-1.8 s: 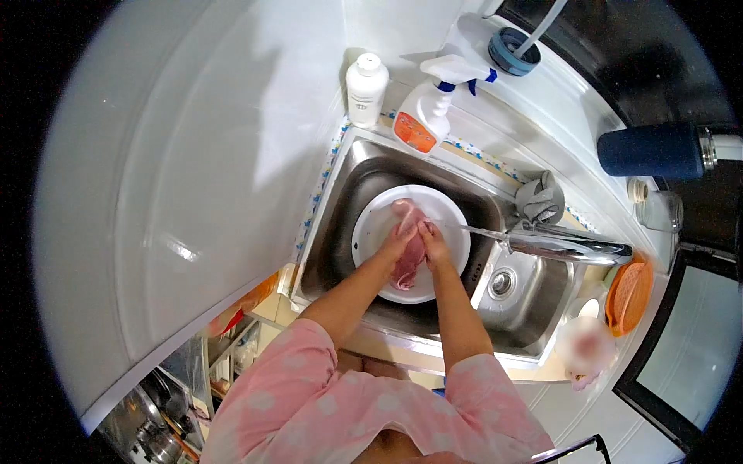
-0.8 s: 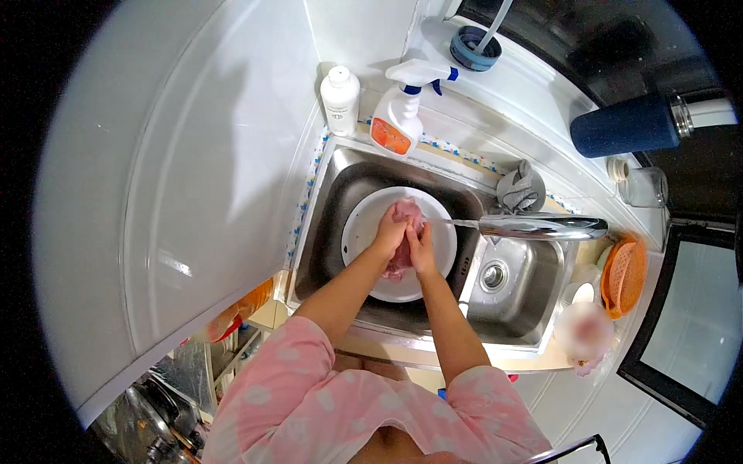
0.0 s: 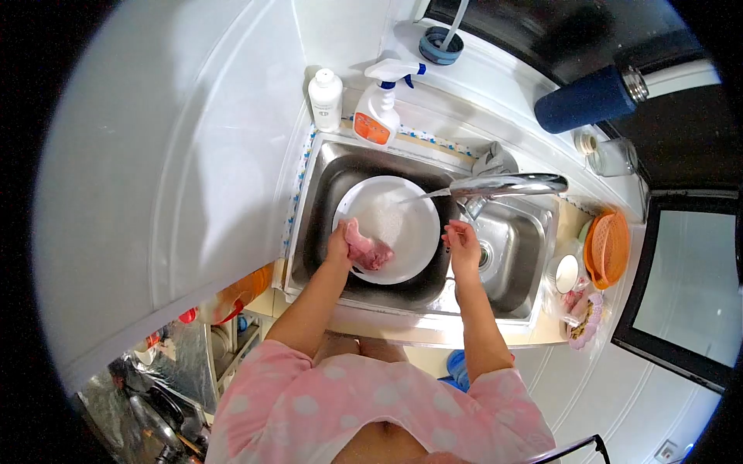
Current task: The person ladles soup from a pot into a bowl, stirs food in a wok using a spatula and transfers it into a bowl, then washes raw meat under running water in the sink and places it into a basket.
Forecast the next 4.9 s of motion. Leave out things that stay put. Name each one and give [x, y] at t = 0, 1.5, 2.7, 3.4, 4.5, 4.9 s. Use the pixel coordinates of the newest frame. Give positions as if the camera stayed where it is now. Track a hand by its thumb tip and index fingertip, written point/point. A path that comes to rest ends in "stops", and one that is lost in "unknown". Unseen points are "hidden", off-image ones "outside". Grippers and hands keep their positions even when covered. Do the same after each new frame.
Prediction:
raw pork slab: [367, 248] [373, 233] [369, 243] [363, 239] [408, 248] [420, 256]
chrome swivel faucet: [509, 184] [505, 177] [508, 187] [519, 173] stops
left hand: [342, 219]/[353, 219] [355, 229]/[351, 224] [365, 243]/[364, 236] [360, 240]/[358, 232] [392, 233]/[397, 223] [406, 234]/[409, 228]
right hand: [448, 230]/[448, 223] [452, 202]/[455, 202] [456, 197]/[464, 185] [402, 215]/[403, 211] [425, 268]/[427, 228] [440, 262]/[437, 232]

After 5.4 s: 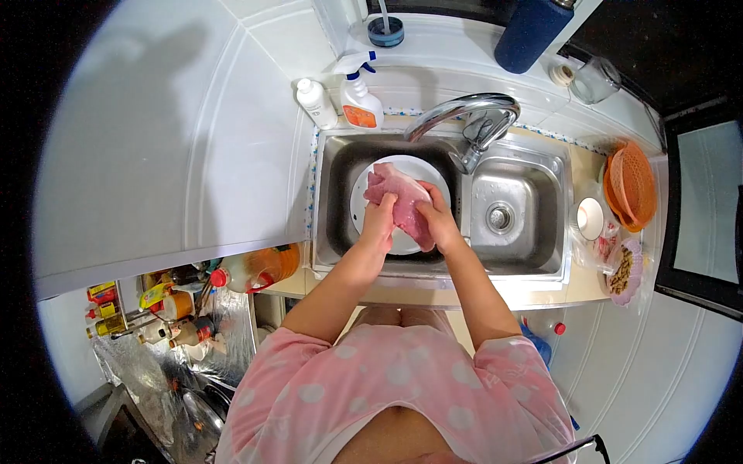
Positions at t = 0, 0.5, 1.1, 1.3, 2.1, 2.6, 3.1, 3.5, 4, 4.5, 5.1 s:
raw pork slab: [404, 203] [405, 209] [398, 200] [394, 203] [374, 208] [395, 216] [392, 213] [375, 207] [371, 211] [380, 225] [372, 205]
left hand: [394, 195]/[395, 186] [385, 192]/[393, 189] [395, 192]/[399, 185] [378, 192]/[395, 185] [357, 195]/[370, 192] [386, 197]/[400, 198] [386, 191]/[376, 196] [360, 195]/[376, 191] [360, 206]/[374, 200] [370, 213]/[382, 215] [362, 209]/[374, 205]
right hand: [418, 203]/[415, 184] [423, 187]/[408, 182] [402, 203]/[415, 191] [405, 191]/[408, 191] [382, 181]/[372, 186] [404, 175]/[395, 183] [397, 184]/[381, 191] [404, 189]/[400, 190] [379, 193]/[372, 202] [386, 191]/[385, 195] [369, 214]/[364, 214]

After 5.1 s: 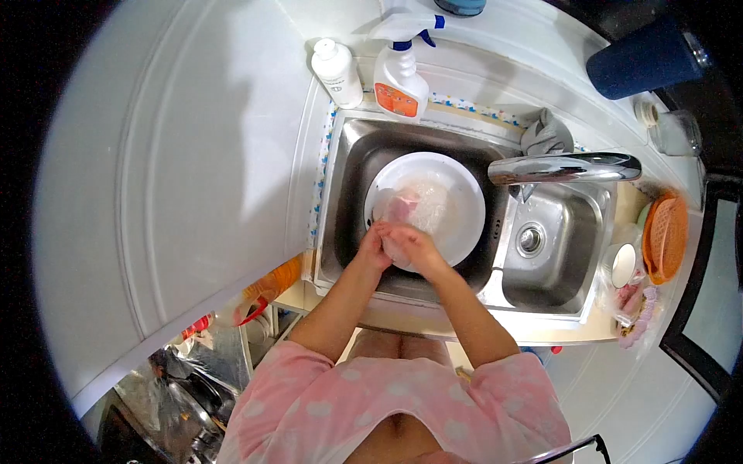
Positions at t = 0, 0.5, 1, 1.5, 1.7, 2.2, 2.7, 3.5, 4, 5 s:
raw pork slab: [396, 217] [409, 216] [417, 229] [407, 218] [401, 212] [384, 204] [396, 201] [407, 223] [403, 230] [412, 208]
left hand: [381, 217]/[397, 214] [410, 227]/[413, 214] [390, 218]/[430, 227] [395, 195]/[411, 196] [390, 197]/[396, 194] [361, 196]/[383, 188] [365, 190]/[398, 182] [405, 189]/[420, 187] [399, 192]/[414, 189] [402, 212]/[404, 205]
right hand: [393, 234]/[386, 230] [408, 243]/[422, 214] [443, 241]/[422, 239] [438, 234]/[433, 238] [453, 197]/[454, 194] [412, 229]/[406, 226] [419, 230]/[419, 215] [402, 226]/[418, 229] [432, 200]/[428, 210] [406, 218]/[416, 202]

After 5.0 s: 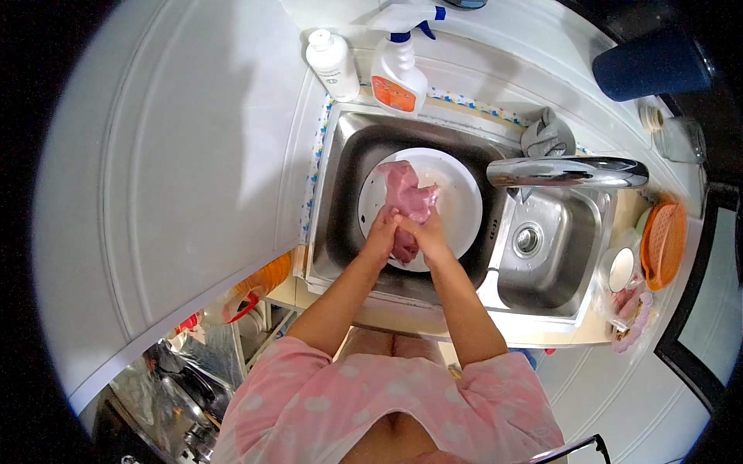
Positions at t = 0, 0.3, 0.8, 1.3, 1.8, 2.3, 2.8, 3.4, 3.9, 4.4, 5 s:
raw pork slab: [407, 205] [415, 202] [410, 218] [401, 214] [393, 215] [376, 206] [369, 227] [350, 251] [344, 256] [343, 251] [348, 250]
white enamel basin: [420, 209] [420, 209] [420, 209] [420, 209] [420, 209] [420, 209] [421, 208] [420, 197] [418, 198] [427, 216] [444, 241]
left hand: [397, 210]/[399, 201] [414, 217]/[402, 187] [404, 230]/[398, 203] [390, 209]/[403, 207] [399, 225]/[393, 211] [377, 203]/[387, 201] [350, 204]/[369, 201] [324, 225]/[347, 218] [321, 228]/[348, 218] [316, 220]/[344, 214] [319, 215]/[349, 210]
right hand: [400, 215]/[412, 200] [426, 194]/[427, 185] [438, 195]/[422, 191] [424, 199]/[407, 196] [437, 191]/[438, 187] [399, 214]/[389, 219] [455, 241]/[471, 231] [445, 245]/[448, 238] [458, 272]/[481, 234] [477, 290]/[501, 256] [488, 309]/[517, 284]

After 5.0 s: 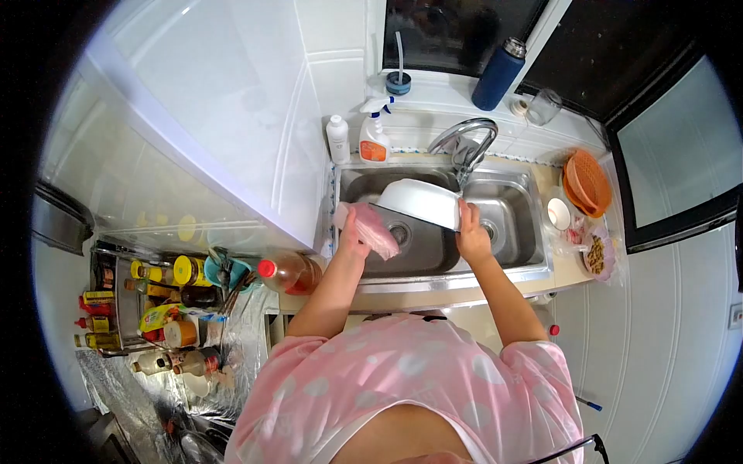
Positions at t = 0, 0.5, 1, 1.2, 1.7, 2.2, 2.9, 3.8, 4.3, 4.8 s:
raw pork slab: [369, 230] [374, 235] [371, 233] [369, 232] [381, 231] [399, 230] [401, 225] [401, 227] [405, 225] [423, 205]
white enamel basin: [421, 203] [426, 202] [409, 216] [402, 222] [395, 226] stops
chrome swivel faucet: [468, 126] [468, 126] [468, 126] [468, 126] [468, 126] [464, 130] [456, 138] [452, 142] [458, 136] [475, 153]
left hand: [351, 206]/[365, 207] [357, 212]/[370, 212] [352, 212]/[363, 211] [350, 215]/[360, 215] [361, 212]/[368, 214] [377, 209]/[390, 210] [384, 206]/[392, 208] [381, 207]/[392, 211] [386, 205]/[396, 207] [399, 188]/[421, 186]
right hand: [460, 232]/[464, 201] [465, 233]/[471, 202] [440, 230]/[451, 212] [430, 234]/[436, 229] [423, 238]/[425, 239] [452, 170]/[457, 163] [443, 177]/[446, 180] [445, 181]/[446, 182] [445, 168]/[440, 156] [456, 186]/[443, 173]

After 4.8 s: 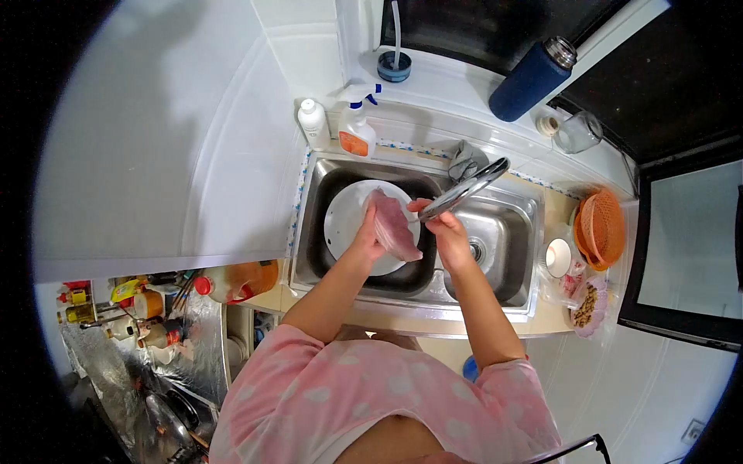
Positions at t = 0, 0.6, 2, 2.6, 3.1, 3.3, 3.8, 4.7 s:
raw pork slab: [394, 226] [404, 201] [407, 221] [400, 216] [397, 228] [399, 228] [396, 227] [395, 216]
left hand: [369, 201]/[398, 202] [406, 229]/[392, 207] [405, 226]/[404, 213] [398, 239]/[395, 220] [392, 245]/[397, 240] [392, 240]/[390, 226] [372, 234]/[385, 245] [374, 195]/[396, 197]
right hand: [429, 226]/[417, 204] [420, 207]/[399, 203] [421, 206]/[407, 196] [405, 211]/[401, 211] [415, 214]/[404, 206] [406, 218]/[402, 211] [430, 223]/[425, 211] [397, 245]/[406, 223]

